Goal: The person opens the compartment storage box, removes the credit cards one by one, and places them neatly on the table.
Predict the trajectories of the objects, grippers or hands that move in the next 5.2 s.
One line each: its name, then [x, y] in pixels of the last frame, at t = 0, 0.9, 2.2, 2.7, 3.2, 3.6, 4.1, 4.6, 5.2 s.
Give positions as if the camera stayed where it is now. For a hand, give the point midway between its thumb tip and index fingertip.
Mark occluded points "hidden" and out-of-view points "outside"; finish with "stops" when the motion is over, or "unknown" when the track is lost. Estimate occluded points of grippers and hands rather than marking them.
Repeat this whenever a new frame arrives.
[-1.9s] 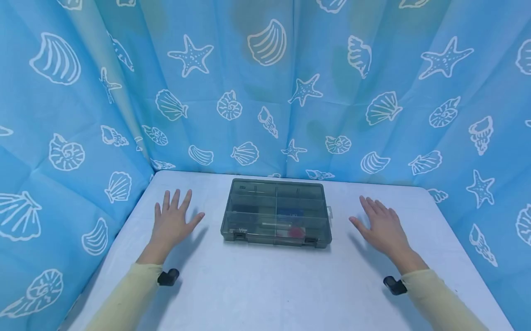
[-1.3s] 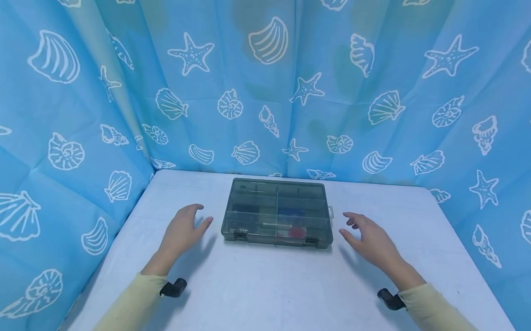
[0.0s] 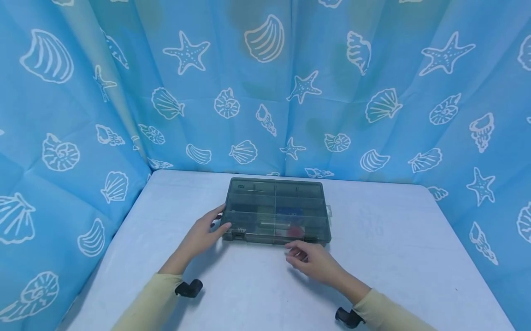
right hand: [288, 249] [261, 245] [242, 236] [242, 236] [242, 237] [242, 241] [246, 241] [262, 242] [282, 244]

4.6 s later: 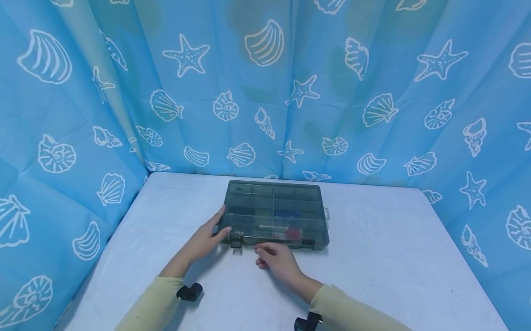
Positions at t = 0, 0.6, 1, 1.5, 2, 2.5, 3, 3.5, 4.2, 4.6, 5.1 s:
right hand: [260, 245] [280, 246] [291, 247] [302, 246] [308, 242] [308, 243] [308, 248] [312, 249] [331, 228] [322, 231] [323, 231]

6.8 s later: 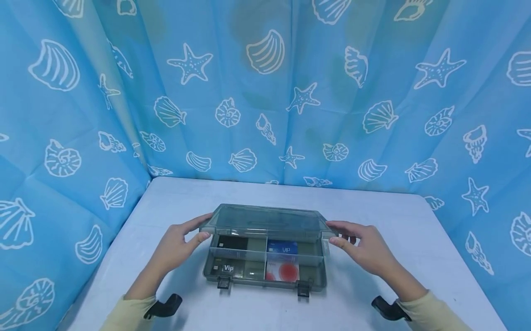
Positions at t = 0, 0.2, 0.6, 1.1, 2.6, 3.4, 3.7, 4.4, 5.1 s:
translucent gray compartment storage box: [266, 246] [265, 254] [263, 263] [264, 263] [265, 254] stops
left hand: [219, 220] [216, 219] [213, 217] [212, 207] [218, 178] [220, 184] [221, 188] [223, 202] [223, 212]
right hand: [328, 228] [329, 227] [331, 226] [333, 218] [331, 186] [328, 192] [325, 197] [320, 209] [316, 215]

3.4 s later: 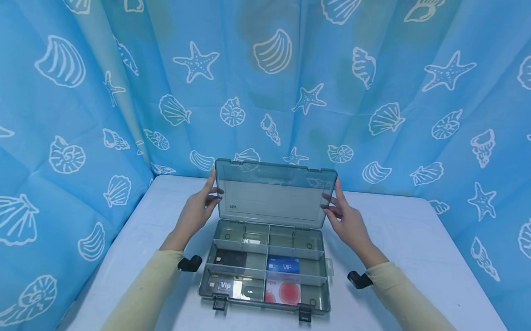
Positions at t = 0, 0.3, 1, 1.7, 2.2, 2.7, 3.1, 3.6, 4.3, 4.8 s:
left hand: [223, 184] [225, 188] [226, 202] [226, 212] [225, 216] [225, 217] [224, 217] [221, 224] [221, 234] [222, 244]
right hand: [333, 193] [329, 199] [324, 211] [320, 217] [319, 223] [318, 225] [319, 225] [321, 229] [326, 238] [324, 246]

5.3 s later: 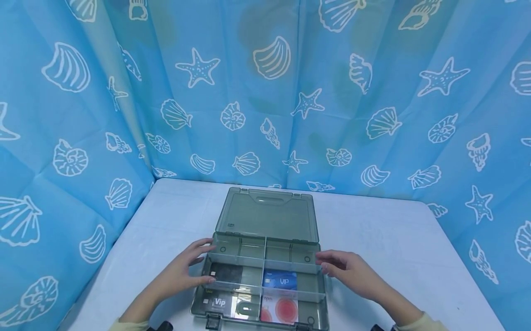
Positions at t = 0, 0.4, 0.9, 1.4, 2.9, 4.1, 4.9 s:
right hand: [319, 256] [316, 261] [310, 263] [308, 266] [296, 262] [277, 262] [284, 264]

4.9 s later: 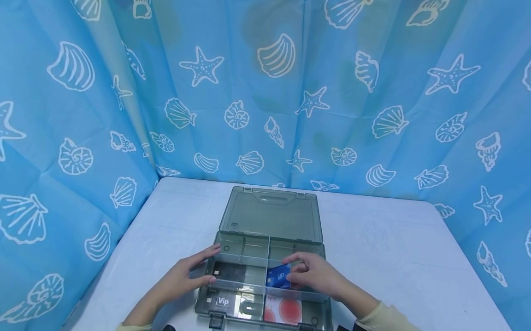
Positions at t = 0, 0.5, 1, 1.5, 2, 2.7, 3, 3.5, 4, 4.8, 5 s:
blue VIP card: [280, 277] [283, 276] [293, 274] [308, 269] [327, 263] [351, 256] [355, 255] [353, 257] stops
right hand: [288, 265] [294, 264] [305, 261] [320, 255] [338, 250] [361, 245] [365, 245] [362, 249] stops

